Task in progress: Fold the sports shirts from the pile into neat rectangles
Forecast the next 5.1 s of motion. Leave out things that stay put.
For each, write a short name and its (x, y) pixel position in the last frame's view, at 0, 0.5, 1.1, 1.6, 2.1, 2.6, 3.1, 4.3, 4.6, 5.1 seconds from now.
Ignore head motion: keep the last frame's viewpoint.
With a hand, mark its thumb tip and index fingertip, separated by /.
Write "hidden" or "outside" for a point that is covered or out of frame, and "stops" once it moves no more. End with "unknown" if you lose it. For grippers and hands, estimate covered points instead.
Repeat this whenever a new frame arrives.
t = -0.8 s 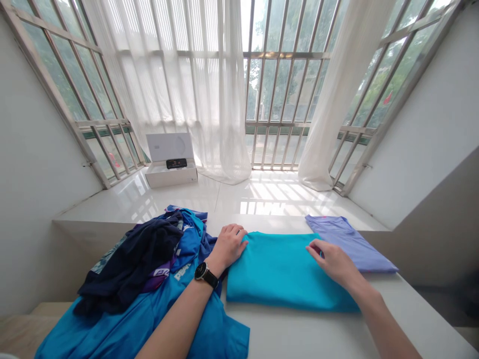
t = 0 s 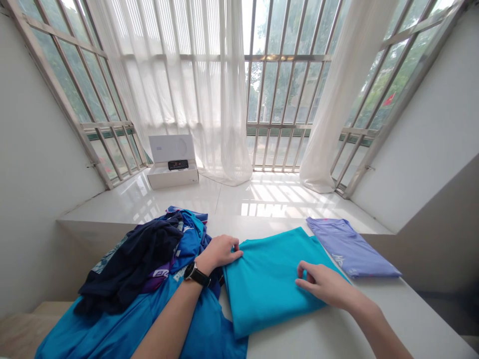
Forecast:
turquoise sports shirt: (278, 279) (279, 277) (272, 277) (278, 276) (274, 272) (272, 266) (272, 263) (269, 269) (269, 268) (268, 263)
left hand: (241, 253)/(237, 253) (243, 256)/(239, 251) (243, 271)/(234, 269) (282, 298)/(276, 284) (293, 326)/(289, 275) (296, 318)/(286, 267) (296, 321)/(279, 267) (257, 340)/(263, 296) (244, 331)/(252, 307) (254, 275)/(254, 279)
right hand: (298, 279)/(300, 280) (305, 283)/(305, 279) (307, 264)/(310, 261) (296, 246)/(294, 239) (283, 257)/(289, 242) (274, 265)/(276, 247) (271, 272)/(274, 251) unknown

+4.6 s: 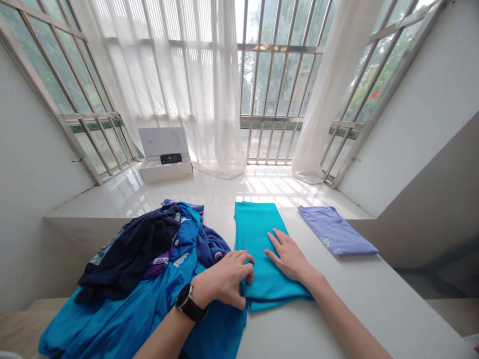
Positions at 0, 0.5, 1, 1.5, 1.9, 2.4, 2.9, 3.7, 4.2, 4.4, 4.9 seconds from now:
turquoise sports shirt: (263, 251) (263, 246) (262, 245) (262, 245) (263, 243) (264, 245) (264, 244) (262, 244) (265, 242) (270, 242) (268, 251)
left hand: (242, 306)/(249, 285) (250, 258)/(250, 261) (267, 317)/(259, 294) (260, 311)/(257, 308) (256, 284)/(258, 284) (254, 283)/(249, 280) (243, 257)/(246, 257) (264, 294)/(262, 260) (264, 282)/(266, 257) (259, 273)/(263, 271) (233, 247)/(235, 252)
right hand: (264, 251)/(267, 234) (258, 279)/(255, 263) (261, 253)/(270, 261) (262, 252)/(268, 260) (263, 253)/(273, 261) (261, 261)/(263, 264) (265, 283)/(256, 278) (262, 276)/(257, 247) (266, 275)/(261, 245) (267, 271)/(265, 242) (269, 271)/(264, 254)

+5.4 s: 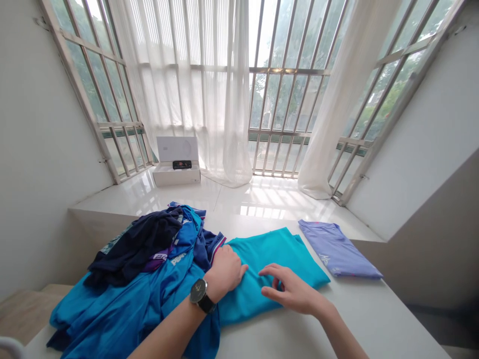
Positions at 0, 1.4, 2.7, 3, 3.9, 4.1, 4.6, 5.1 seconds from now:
turquoise sports shirt: (266, 269) (264, 276) (252, 265) (252, 264) (253, 266) (253, 266) (254, 268) (252, 263)
left hand: (248, 265)/(234, 263) (263, 246)/(256, 234) (272, 329)/(266, 312) (266, 304)/(264, 308) (261, 283)/(252, 282) (259, 279)/(252, 278) (261, 282)/(252, 279) (263, 291)/(255, 287)
right hand: (261, 290)/(257, 280) (280, 315)/(284, 328) (273, 254)/(274, 263) (284, 254)/(280, 259) (280, 277)/(287, 273) (280, 349)/(277, 325) (295, 343)/(285, 333) (281, 308)/(283, 313)

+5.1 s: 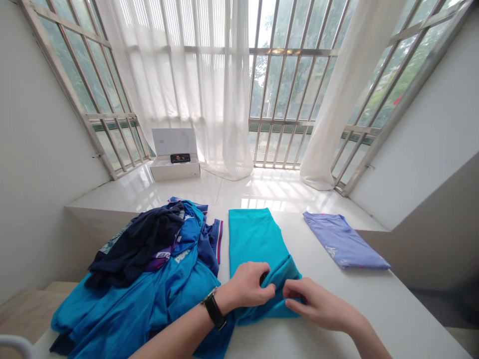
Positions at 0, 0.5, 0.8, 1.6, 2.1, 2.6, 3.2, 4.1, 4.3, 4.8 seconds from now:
turquoise sports shirt: (259, 258) (259, 256) (259, 256) (261, 256) (263, 259) (263, 261) (261, 254) (262, 250) stops
left hand: (272, 287)/(264, 283) (275, 302)/(268, 294) (274, 301)/(273, 295) (291, 327)/(303, 309) (297, 341)/(307, 326) (286, 319)/(281, 321) (276, 287)/(279, 290) (249, 275)/(245, 276) (250, 264)/(241, 264) (248, 252)/(239, 258)
right hand: (291, 303)/(293, 308) (290, 297)/(304, 300) (295, 297)/(304, 290) (283, 279)/(287, 286) (290, 259)/(291, 266) (288, 259)/(290, 267) (289, 303)/(281, 284) (286, 266)/(287, 268) (287, 260)/(287, 261) (276, 250)/(280, 256)

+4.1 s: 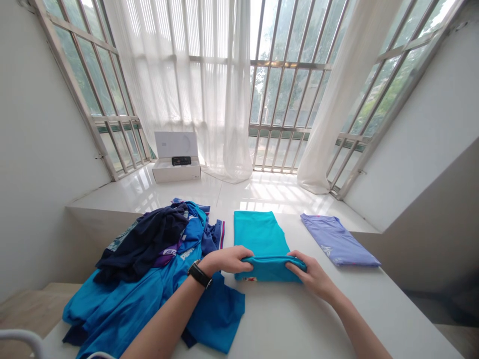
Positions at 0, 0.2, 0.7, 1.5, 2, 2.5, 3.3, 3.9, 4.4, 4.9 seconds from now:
left hand: (251, 270)/(248, 271) (253, 260)/(244, 261) (250, 250)/(241, 256) (248, 247)/(237, 256) (239, 243)/(231, 252) (260, 267)/(261, 247) (273, 280)/(273, 257) (266, 268)/(258, 251) (267, 269)/(263, 262) (260, 259)/(255, 248)
right hand: (286, 262)/(287, 264) (287, 257)/(286, 259) (276, 248)/(279, 255) (281, 249)/(292, 258) (281, 248)/(294, 260) (264, 264)/(262, 246) (277, 255)/(279, 242) (276, 255)/(286, 262) (281, 253)/(291, 256) (278, 259)/(284, 262)

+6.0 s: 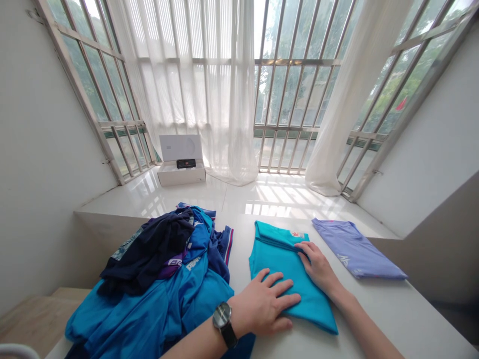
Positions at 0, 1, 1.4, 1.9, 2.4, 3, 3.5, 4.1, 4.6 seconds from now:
turquoise sports shirt: (286, 269) (269, 253) (269, 252) (269, 250) (265, 248) (268, 251) (270, 251) stops
left hand: (297, 328)/(302, 300) (276, 294)/(268, 282) (272, 290)/(269, 277) (267, 277)/(267, 279) (267, 270)/(265, 272) (257, 270)/(258, 269) (251, 250)/(247, 255) (251, 251)/(243, 258) (249, 251)/(242, 258)
right hand: (300, 251)/(293, 247) (290, 264)/(289, 263) (291, 265)/(288, 263) (285, 276)/(284, 271) (291, 276)/(283, 273) (292, 263)/(291, 264) (293, 260)/(293, 263) (294, 256)/(299, 268) (297, 257)/(308, 275)

